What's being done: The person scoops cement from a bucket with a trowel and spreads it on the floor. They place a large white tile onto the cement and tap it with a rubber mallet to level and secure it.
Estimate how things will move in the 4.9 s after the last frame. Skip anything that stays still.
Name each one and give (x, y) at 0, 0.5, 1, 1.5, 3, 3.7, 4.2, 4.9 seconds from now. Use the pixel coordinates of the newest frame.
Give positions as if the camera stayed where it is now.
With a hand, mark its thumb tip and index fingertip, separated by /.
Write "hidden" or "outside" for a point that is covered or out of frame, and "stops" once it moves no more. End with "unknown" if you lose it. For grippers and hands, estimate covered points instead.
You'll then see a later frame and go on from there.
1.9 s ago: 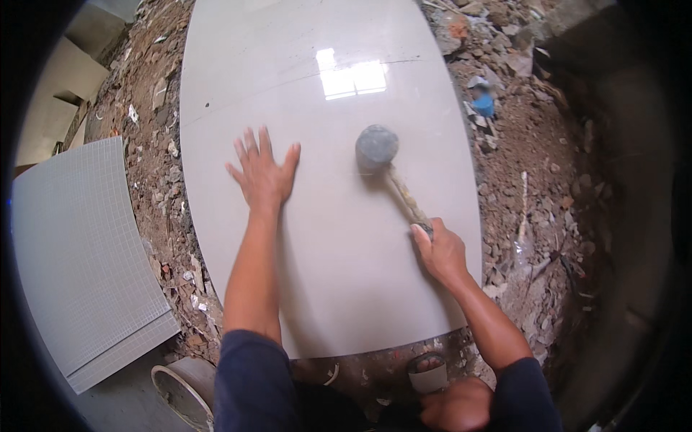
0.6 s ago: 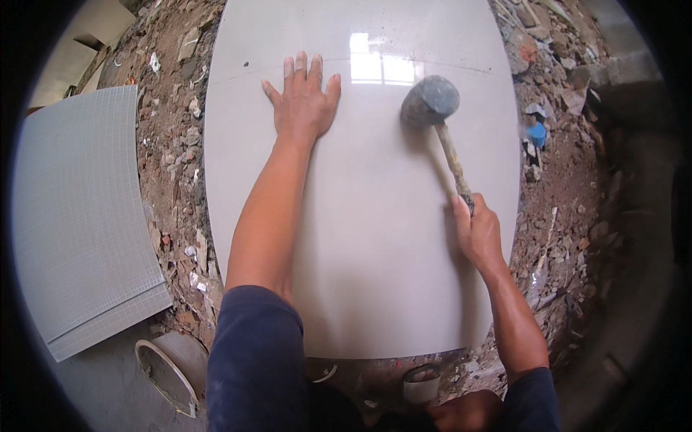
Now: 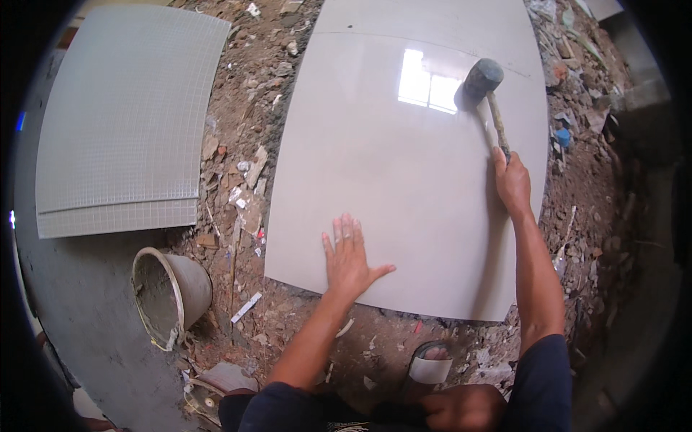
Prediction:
rubber mallet with wooden handle: (492, 102) (460, 254) (445, 273) (405, 272) (480, 242) (457, 230) (475, 247) (503, 242)
right hand: (498, 151)/(506, 166) (462, 303)/(470, 300) (459, 306)/(465, 308) (434, 294)/(442, 291) (472, 301)/(480, 293) (458, 277)/(468, 278) (461, 300)/(468, 298) (469, 297)/(465, 299)

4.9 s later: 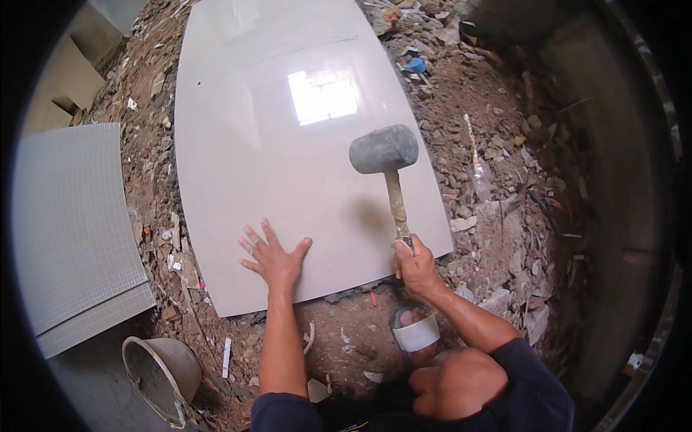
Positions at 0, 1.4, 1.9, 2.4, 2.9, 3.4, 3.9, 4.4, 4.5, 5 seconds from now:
rubber mallet with wooden handle: (391, 179) (335, 207) (335, 207) (335, 207) (340, 223) (406, 91) (384, 95) (373, 178) (375, 191) (320, 160)
right hand: (394, 245)/(397, 250) (323, 74)/(342, 47) (364, 243)/(368, 193) (353, 235)/(361, 193) (371, 254)/(373, 234) (405, 146)/(411, 133) (386, 142)/(394, 137) (377, 221)/(383, 213) (379, 235)/(386, 228) (338, 206)/(344, 195)

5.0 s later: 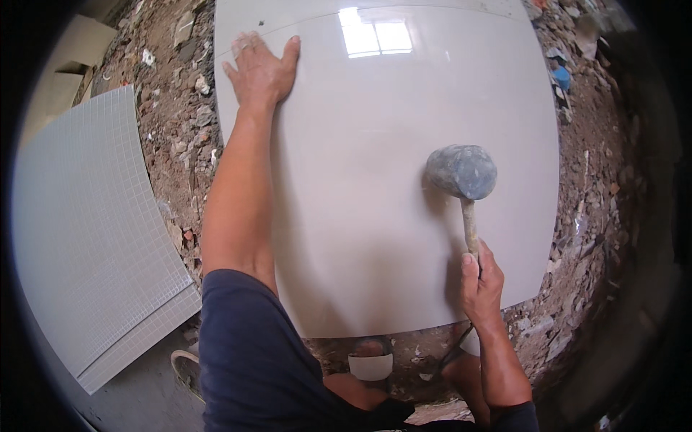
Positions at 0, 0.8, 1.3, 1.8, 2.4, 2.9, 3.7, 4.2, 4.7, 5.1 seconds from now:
rubber mallet with wooden handle: (467, 203) (447, 204) (460, 242) (461, 244) (470, 240) (484, 242) (476, 184) (476, 204) stops
left hand: (295, 42)/(248, 32) (411, 266)/(380, 215) (422, 268)/(393, 216) unknown
right hand: (468, 258)/(473, 239) (454, 250)/(463, 233) (477, 273)/(486, 250) (477, 273)/(488, 252) (483, 271)/(494, 250) (490, 260)/(482, 266) (488, 217)/(504, 203) outside/(564, 431) outside outside/(586, 427)

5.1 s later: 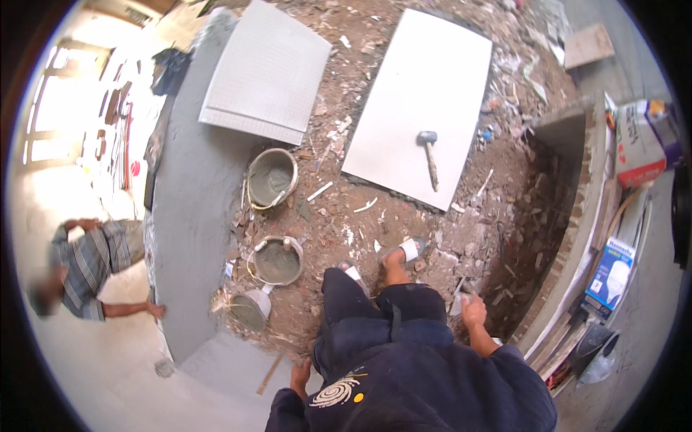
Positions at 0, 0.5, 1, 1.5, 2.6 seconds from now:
left hand: (310, 361)/(305, 362) (296, 351)/(297, 350) (295, 361)/(299, 363) (327, 337)/(328, 338) (333, 365)/(333, 362)
right hand: (464, 298)/(474, 293) (448, 320)/(457, 314) (405, 310)/(413, 303) outside (463, 239)/(468, 244)

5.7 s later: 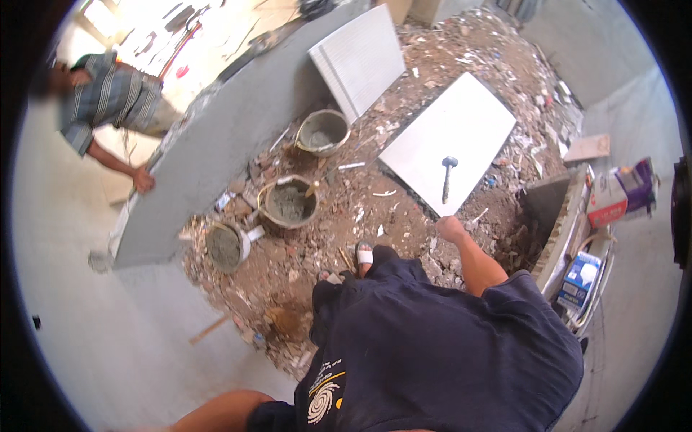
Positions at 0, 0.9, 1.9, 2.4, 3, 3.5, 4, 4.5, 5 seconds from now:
left hand: outside (257, 317)/(259, 320) (277, 331)/(278, 334) (315, 354)/(320, 360) (301, 373)/(305, 374) (228, 355)/(232, 356) (254, 332)/(254, 335) (227, 369)/(230, 372) (249, 353)/(250, 352)
right hand: (437, 225)/(437, 227) (425, 226)/(432, 236) (435, 235)/(439, 243) (454, 233)/(457, 242) (393, 236)/(398, 240) (401, 300)/(409, 307) (429, 322)/(427, 330) (367, 327)/(374, 331) (357, 319)/(366, 319)

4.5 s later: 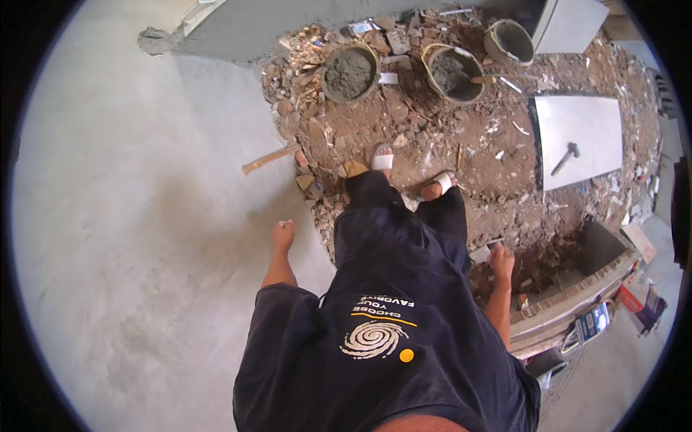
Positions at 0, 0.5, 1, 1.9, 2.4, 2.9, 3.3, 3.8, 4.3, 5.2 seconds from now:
cement trowel with wooden handle: (475, 80) (475, 80) (475, 80) (475, 80) (475, 80) (475, 80) (475, 80) (461, 96) (502, 172) (496, 181)
left hand: (289, 220)/(287, 224) (346, 213)/(345, 211) (392, 220)/(381, 212) (352, 179)/(344, 179) (375, 178)/(372, 185) (413, 47)/(401, 51) (432, 126)/(421, 124) (369, 164)/(359, 165) (421, 129)/(413, 127) (498, 139)/(499, 130)
right hand: (493, 246)/(493, 253) (486, 232)/(485, 235) (504, 243)/(501, 248) (481, 225)/(479, 230) (524, 226)/(517, 232) (501, 193)/(496, 198) (494, 100)/(507, 96) (463, 107)/(462, 112) (485, 183)/(484, 187) (486, 182)/(488, 188)

